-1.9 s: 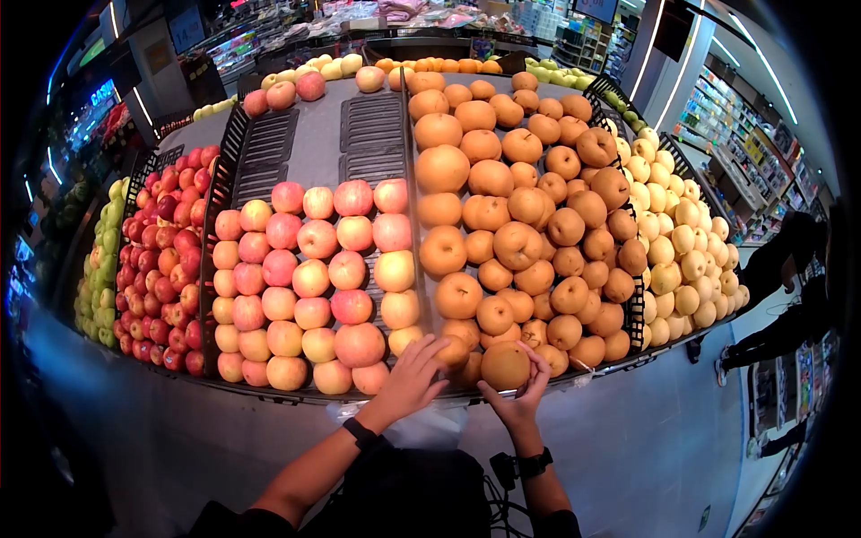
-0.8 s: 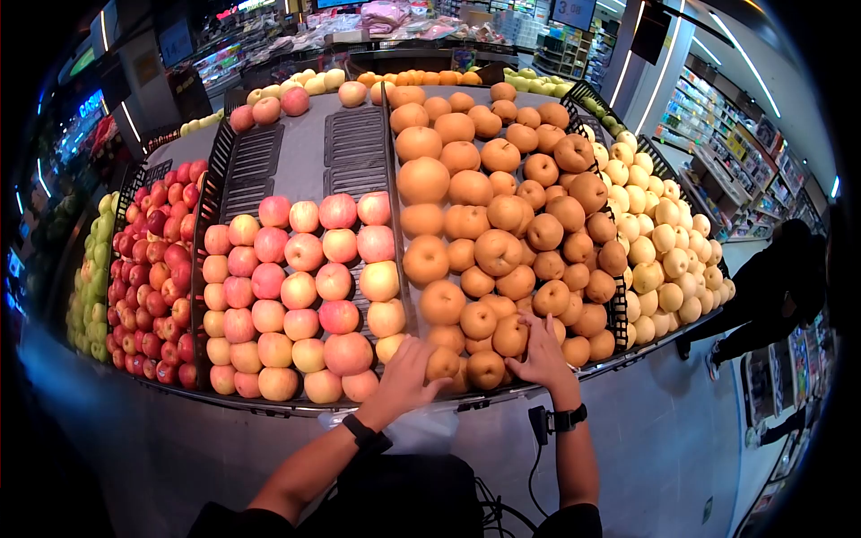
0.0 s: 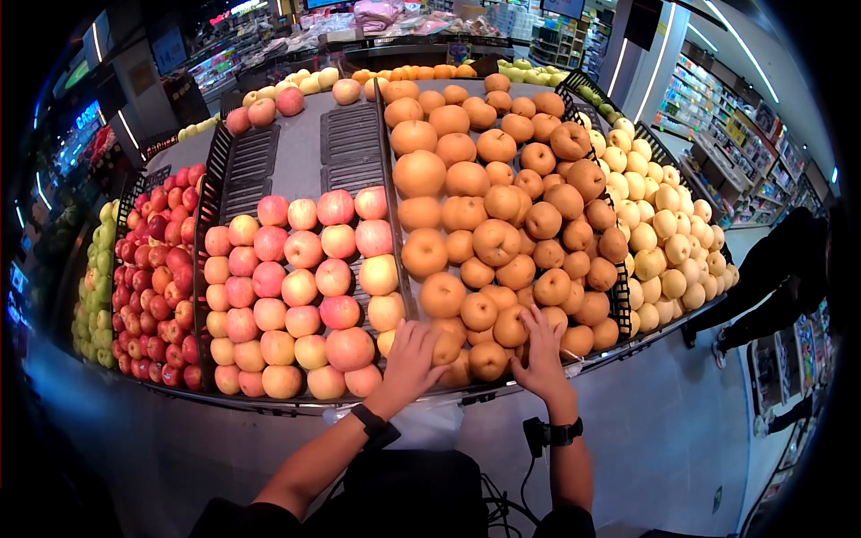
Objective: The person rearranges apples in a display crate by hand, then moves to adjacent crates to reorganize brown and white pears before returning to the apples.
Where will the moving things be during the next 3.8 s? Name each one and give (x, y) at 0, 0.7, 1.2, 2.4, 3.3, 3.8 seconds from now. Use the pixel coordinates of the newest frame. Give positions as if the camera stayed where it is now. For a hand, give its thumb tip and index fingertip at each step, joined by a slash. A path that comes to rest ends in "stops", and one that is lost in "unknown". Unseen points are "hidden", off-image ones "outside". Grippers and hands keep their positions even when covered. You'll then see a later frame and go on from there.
left hand: (447, 370)/(441, 330) (449, 371)/(438, 330) (443, 354)/(437, 330) (471, 323)/(460, 303) (463, 317)/(456, 304) (461, 314)/(456, 305)
right hand: (513, 356)/(524, 311) (509, 376)/(511, 336) (502, 335)/(507, 317) (511, 238)/(515, 211) (593, 329)/(604, 315) (599, 328)/(607, 318)

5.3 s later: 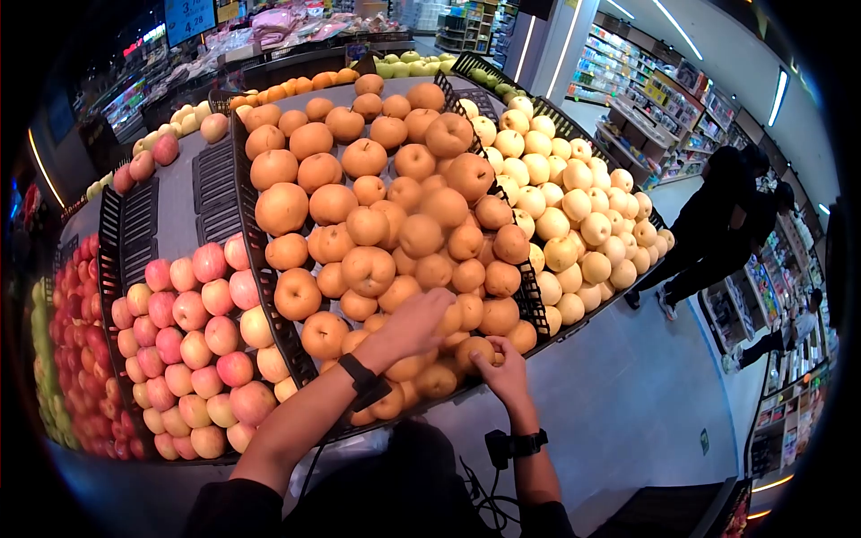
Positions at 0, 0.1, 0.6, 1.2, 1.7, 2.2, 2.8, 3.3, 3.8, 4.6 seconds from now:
brown pear: (511, 243) (511, 243) (511, 243) (511, 243) (511, 243) (512, 245) (537, 307) (530, 327) stops
left hand: (442, 338)/(453, 301) (444, 344)/(456, 308) (443, 349)/(459, 310) (446, 356)/(457, 312) (470, 342)/(468, 295) (485, 335)/(478, 296) (508, 298)/(511, 270) stops
right hand: (472, 352)/(484, 342) (462, 354)/(476, 339) (461, 357)/(475, 342) (473, 356)/(486, 340) (508, 262)/(531, 233) (504, 258)/(518, 226) (539, 325)/(538, 287) (538, 342)/(526, 306) (538, 351)/(525, 313) (531, 351)/(530, 300)

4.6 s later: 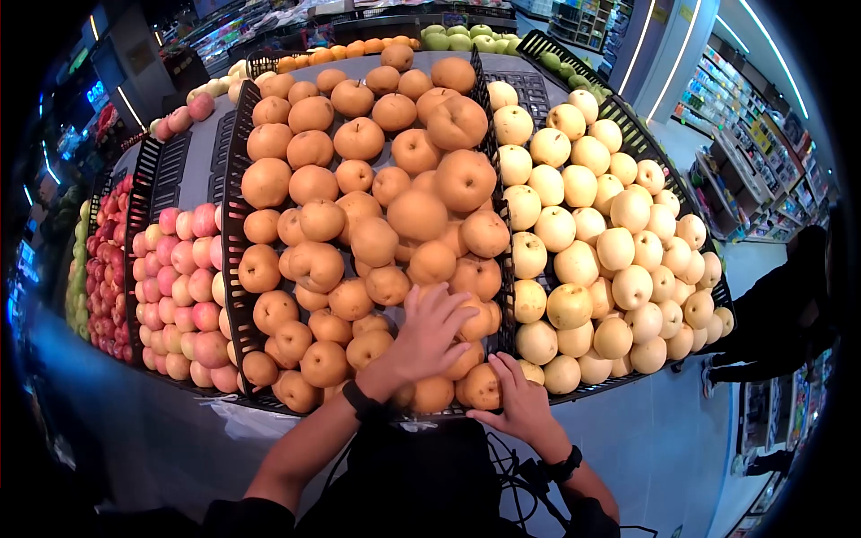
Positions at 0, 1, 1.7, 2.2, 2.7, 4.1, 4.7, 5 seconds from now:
speckled yellow pear: (569, 305) (569, 305) (569, 305) (569, 305) (567, 307) (588, 309) (562, 340) (568, 352)
small pale yellow pear: hidden hidden hidden hidden hidden (605, 340) (606, 356) (596, 366)
left hand: (465, 346)/(473, 310) (465, 348)/(468, 329) (479, 377)/(478, 355) (490, 428)/(487, 411) (535, 421)/(533, 403) (597, 323)/(568, 292) (558, 347)/(541, 324) (564, 359)/(545, 335)
right hand: (467, 414)/(492, 357) (476, 408)/(504, 359) (521, 384)/(533, 366) (582, 352)/(598, 317) (576, 325)/(571, 290) (599, 359)/(601, 316) (607, 371)/(594, 339) (593, 383)/(585, 349)

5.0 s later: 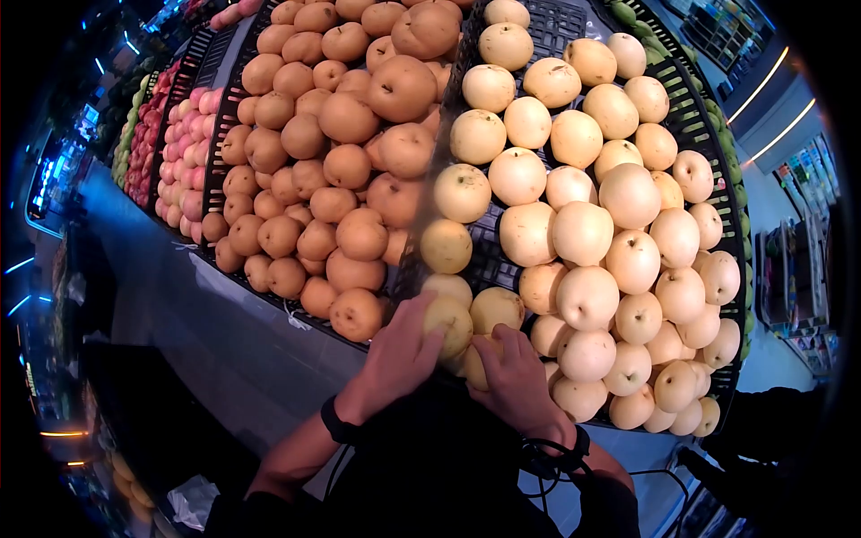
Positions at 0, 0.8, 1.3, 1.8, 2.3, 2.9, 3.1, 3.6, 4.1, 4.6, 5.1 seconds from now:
speckled yellow pear: (447, 327) (442, 342) (430, 340) (413, 327) stops
small pale yellow pear: (486, 366) (498, 351) (485, 279) stops
large cream pear: (630, 196) (630, 196) (630, 196) (630, 196) (630, 196) (630, 196) (630, 196) (630, 196) (629, 193) (629, 191) (654, 177)
left hand: (435, 331)/(432, 292) (451, 374)/(443, 320) (430, 373)/(440, 319) (421, 364)/(430, 306) (413, 353)/(437, 310) (424, 355)/(447, 314) (424, 352)/(447, 313) (439, 357)/(440, 301) (524, 304)/(532, 230) (583, 278)/(601, 208) (579, 270)/(596, 207)
right hand: (475, 383)/(476, 337) (489, 377)/(500, 321) (473, 306)/(482, 250) (474, 304)/(503, 244) (487, 305)/(500, 262) (559, 260)/(586, 195) (562, 262)/(586, 195) (563, 261)/(594, 201) (620, 214)/(651, 167) (618, 212)/(643, 163) (643, 184)/(673, 153)

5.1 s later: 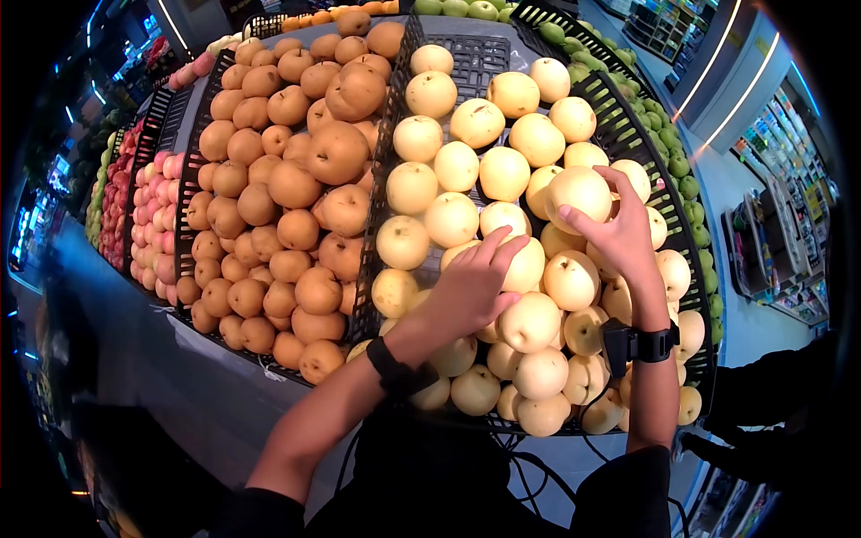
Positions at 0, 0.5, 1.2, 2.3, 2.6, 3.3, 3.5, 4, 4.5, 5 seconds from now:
large cream pear: (579, 198) (579, 290) (443, 396) (462, 319) (426, 272) (422, 269) (422, 271) (422, 268) (421, 269) (484, 212)
large pale yellow pear: (519, 264) (521, 265) (513, 263) (380, 315) stops
left hand: (515, 299)/(522, 238) (520, 296)/(528, 239) (516, 301)/(519, 241) (379, 349)/(383, 293) (376, 350)/(381, 297) (398, 376)/(359, 299) (404, 373)/(358, 304) (405, 385)/(351, 304) (395, 401)/(359, 323) (412, 378)/(356, 307)
right hand: (563, 209)/(596, 170) (559, 323)/(604, 252) (449, 423)/(451, 373) (466, 354)/(461, 286) (430, 309)/(417, 244) (427, 304)/(411, 239) (427, 308)/(409, 239) (428, 308)/(411, 232) (427, 305)/(407, 238) (484, 249)/(482, 176)

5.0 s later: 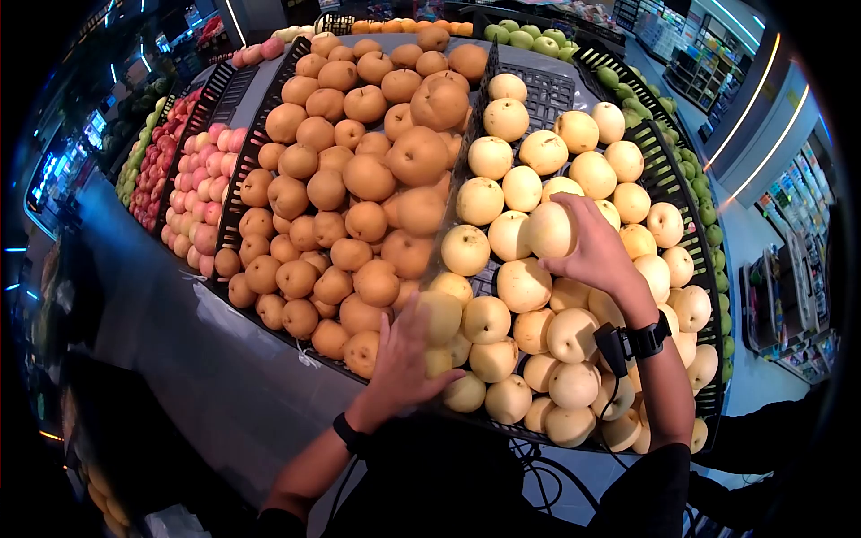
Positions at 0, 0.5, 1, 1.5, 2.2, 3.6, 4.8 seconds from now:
large cream pear: (552, 230) (556, 258) (541, 249) (544, 248) (546, 248) (545, 248) (557, 245)
large pale yellow pear: (439, 317) (442, 317) (441, 316) (441, 318) (441, 316) (482, 278) (493, 272)
left hand: (461, 376)/(423, 300) (458, 343)/(421, 287) (455, 340)/(422, 289) (454, 341)/(421, 289) (452, 340)/(425, 291) (497, 304)/(470, 246) (497, 304)/(491, 238)
right hand: (548, 263)/(554, 198) (555, 292)/(556, 231) (538, 281)/(542, 220) (539, 286)/(546, 211) (538, 288)/(549, 215) (546, 287)/(552, 219) (503, 307)/(513, 242)

